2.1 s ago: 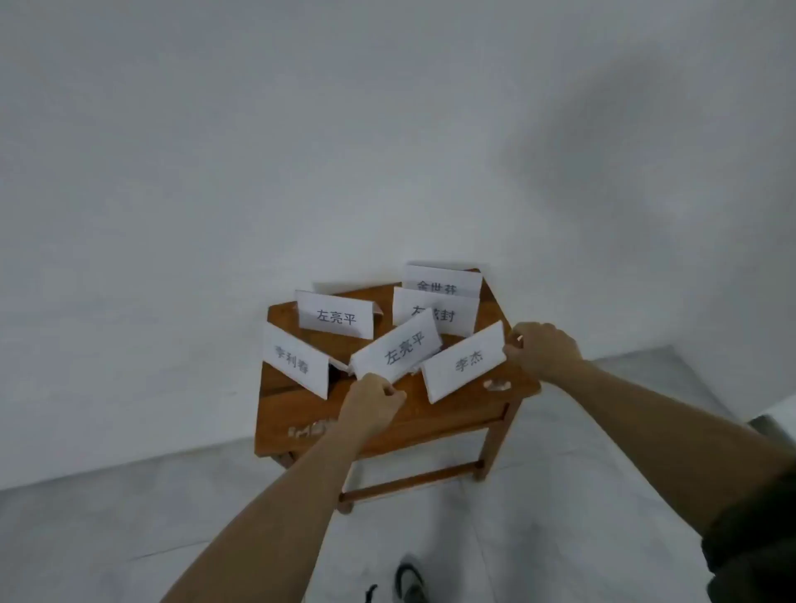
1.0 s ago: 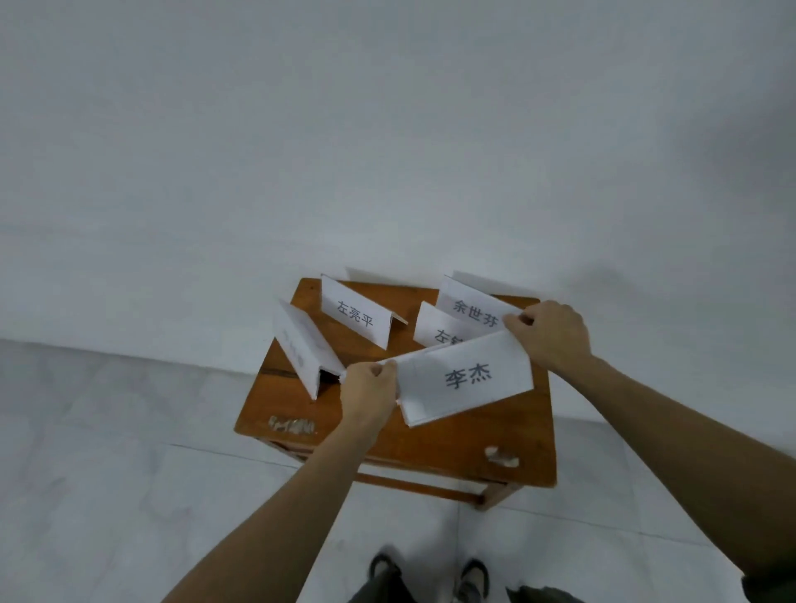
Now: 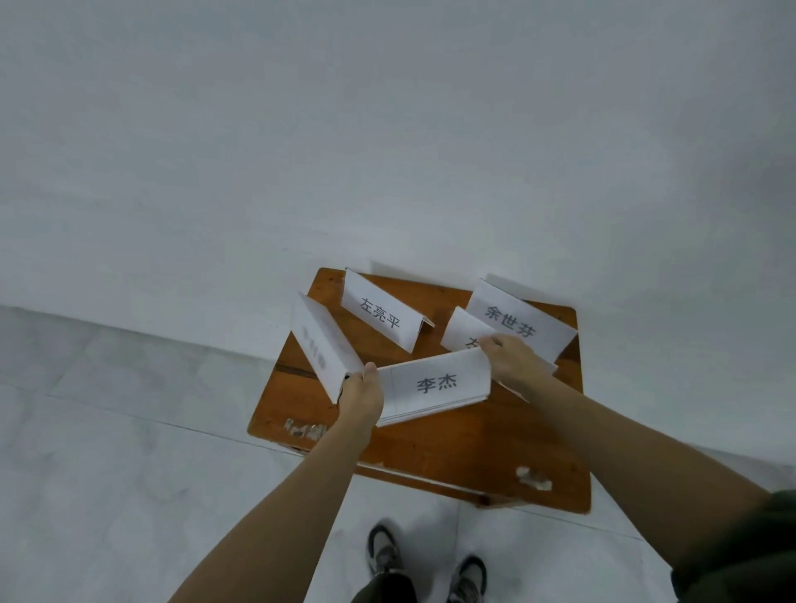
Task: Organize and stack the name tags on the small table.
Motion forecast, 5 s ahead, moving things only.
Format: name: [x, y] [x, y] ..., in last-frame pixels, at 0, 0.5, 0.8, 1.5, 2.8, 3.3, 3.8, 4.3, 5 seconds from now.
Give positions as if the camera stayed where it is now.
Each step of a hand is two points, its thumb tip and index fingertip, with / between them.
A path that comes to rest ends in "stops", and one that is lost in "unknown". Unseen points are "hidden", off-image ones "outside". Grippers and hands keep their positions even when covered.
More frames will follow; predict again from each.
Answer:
white name tag 李利春: [322, 347] [322, 347] [322, 347] [316, 344] [397, 315] [427, 380] [429, 381] [411, 366] [411, 366]
white name tag 左亮平: [382, 311] [382, 311] [382, 311] [382, 311] [382, 311] [382, 311] [382, 311] [381, 312] [420, 278]
left hand: [368, 364]/[372, 379] [328, 351]/[336, 364] [271, 315]/[274, 318] [293, 296]/[297, 288] [338, 260]/[335, 280] [377, 356]/[371, 367] [378, 348]/[369, 371] [337, 270]/[338, 262] [354, 226]/[356, 232]
right hand: [482, 337]/[483, 357] [460, 313]/[469, 316] [370, 307]/[377, 311] [321, 349]/[331, 364] [441, 259]/[472, 273] [456, 350]/[461, 334] [459, 321]/[473, 333] [411, 300]/[419, 314] [471, 226]/[474, 232]

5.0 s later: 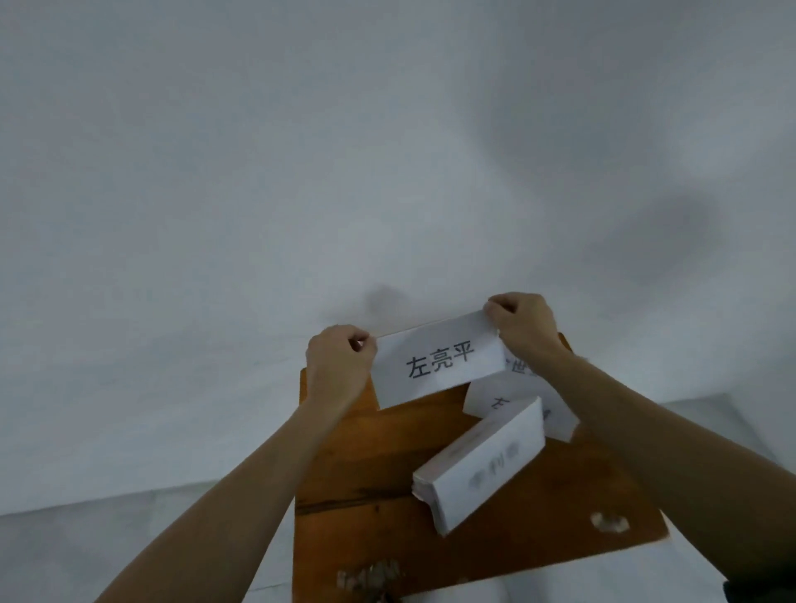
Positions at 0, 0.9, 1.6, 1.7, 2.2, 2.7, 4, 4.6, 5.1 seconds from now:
white name tag 左亮平: [439, 359] [487, 454] [487, 461] [487, 461] [487, 461] [487, 461] hidden hidden hidden
white name tag 左铉封: [516, 398] [516, 398] [539, 406] [536, 405] [537, 349] [530, 418] [496, 455] stops
white name tag 余世芬: [519, 366] [519, 366] [519, 366] [519, 366] [519, 366] [519, 366] [525, 369] [535, 345] [502, 377]
left hand: [369, 334]/[369, 338] [441, 471]/[442, 485] [477, 377]/[460, 363] [486, 377]/[472, 366] [476, 321]/[466, 309] [462, 416]/[451, 407] [491, 350]/[468, 335] [498, 311]/[498, 319] [468, 376]/[453, 380]
right hand: [489, 300]/[488, 303] [546, 405]/[532, 384] [584, 398]/[589, 405] [585, 399]/[588, 408] [592, 319]/[589, 320] [578, 343]/[566, 352] [586, 363]/[598, 355] [606, 320]/[603, 318] [589, 326]/[572, 311]

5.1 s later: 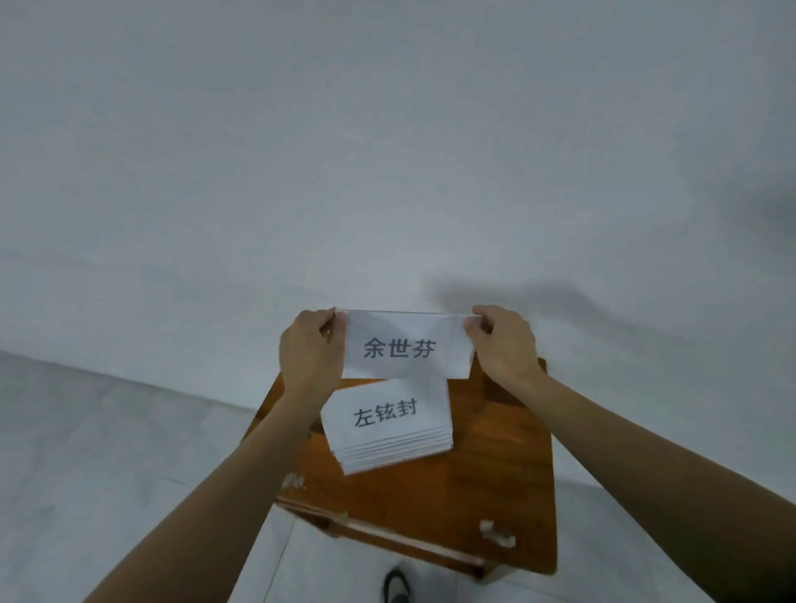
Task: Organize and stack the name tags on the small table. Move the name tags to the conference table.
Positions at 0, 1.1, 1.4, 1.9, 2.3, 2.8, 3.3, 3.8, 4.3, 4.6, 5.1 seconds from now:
white name tag 余世芬: [404, 346] [392, 412] [395, 415] [372, 419] [218, 568] outside hidden hidden hidden hidden hidden
stack of white name tags: [392, 436] [394, 428] [396, 428] [375, 432] [232, 581] outside hidden hidden hidden hidden hidden
left hand: [333, 311]/[334, 317] [321, 397]/[349, 423] [325, 389]/[356, 414] [305, 408]/[338, 421] outside unknown
right hand: [471, 315]/[475, 305] [444, 359]/[448, 397] [438, 361]/[423, 402] [410, 355]/[403, 390] [233, 455]/[257, 499] outside unknown

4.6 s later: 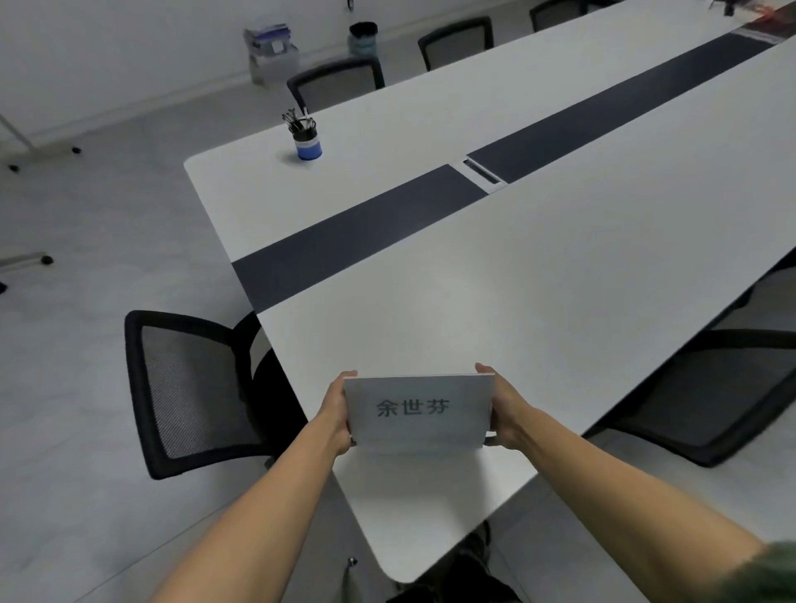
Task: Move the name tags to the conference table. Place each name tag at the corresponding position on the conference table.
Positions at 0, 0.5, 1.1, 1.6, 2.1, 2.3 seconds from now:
white name tag 左铉封: hidden hidden [416, 402] [422, 399] [422, 389] [439, 366]
white name tag 余世芬: [418, 409] [418, 396] [427, 364] [515, 335] [556, 355] [577, 341]
left hand: [360, 377]/[371, 393] [345, 373]/[354, 387] [317, 373]/[322, 369] [408, 417]/[418, 364] [408, 402]/[410, 377] [421, 381]/[421, 354]
right hand: [475, 369]/[456, 391] [452, 314]/[465, 310] [436, 377]/[432, 347] [521, 350]/[531, 328] [559, 378]/[576, 361] [583, 365]/[601, 349]

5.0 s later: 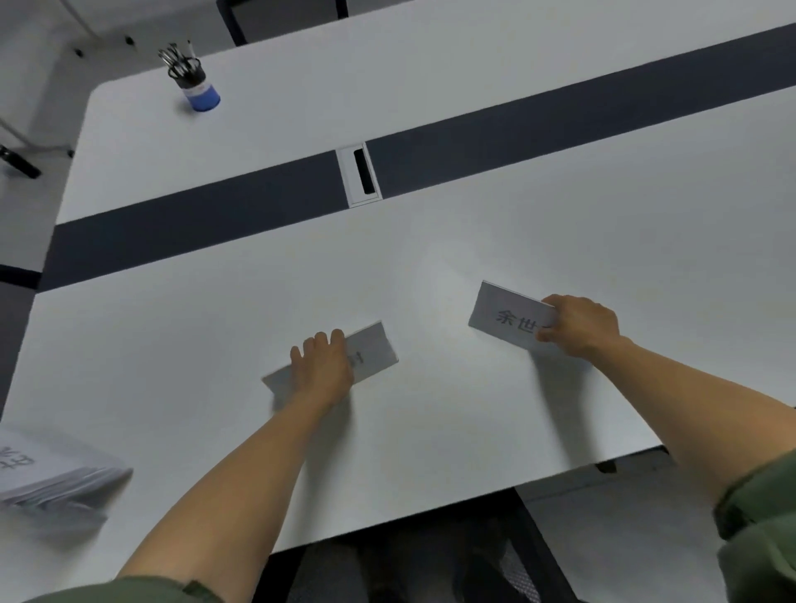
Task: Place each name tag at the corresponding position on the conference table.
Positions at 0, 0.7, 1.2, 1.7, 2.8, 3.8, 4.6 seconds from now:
white name tag 左铉封: [341, 359] [340, 366] [346, 333] [344, 318] [337, 317] stops
white name tag 余世芬: [522, 321] [545, 309] [545, 309] [545, 309] [545, 309] [658, 229] [671, 188]
left hand: [341, 358]/[336, 342] [257, 376]/[247, 379] [274, 340]/[275, 336] [281, 321]/[276, 314] [512, 291]/[479, 280] [617, 228]/[612, 230] [645, 192]/[632, 190]
right hand: [543, 335]/[542, 314] [404, 302]/[402, 291] [398, 308]/[408, 308] [395, 298]/[389, 285] [655, 315]/[656, 316] [722, 196]/[745, 195] [741, 165]/[732, 165]

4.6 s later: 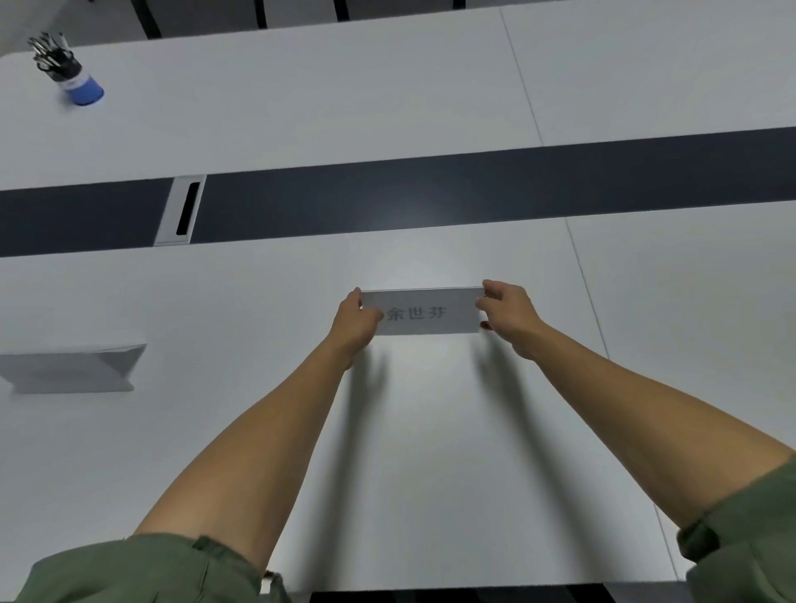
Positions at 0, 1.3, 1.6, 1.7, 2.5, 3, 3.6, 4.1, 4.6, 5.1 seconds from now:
white name tag 余世芬: [422, 311] [427, 333] stops
left hand: [376, 314]/[376, 306] [195, 441]/[201, 418] outside outside outside outside outside outside outside outside
right hand: [486, 308]/[495, 300] [349, 342]/[348, 322] [55, 522]/[72, 480] outside outside outside outside outside outside outside

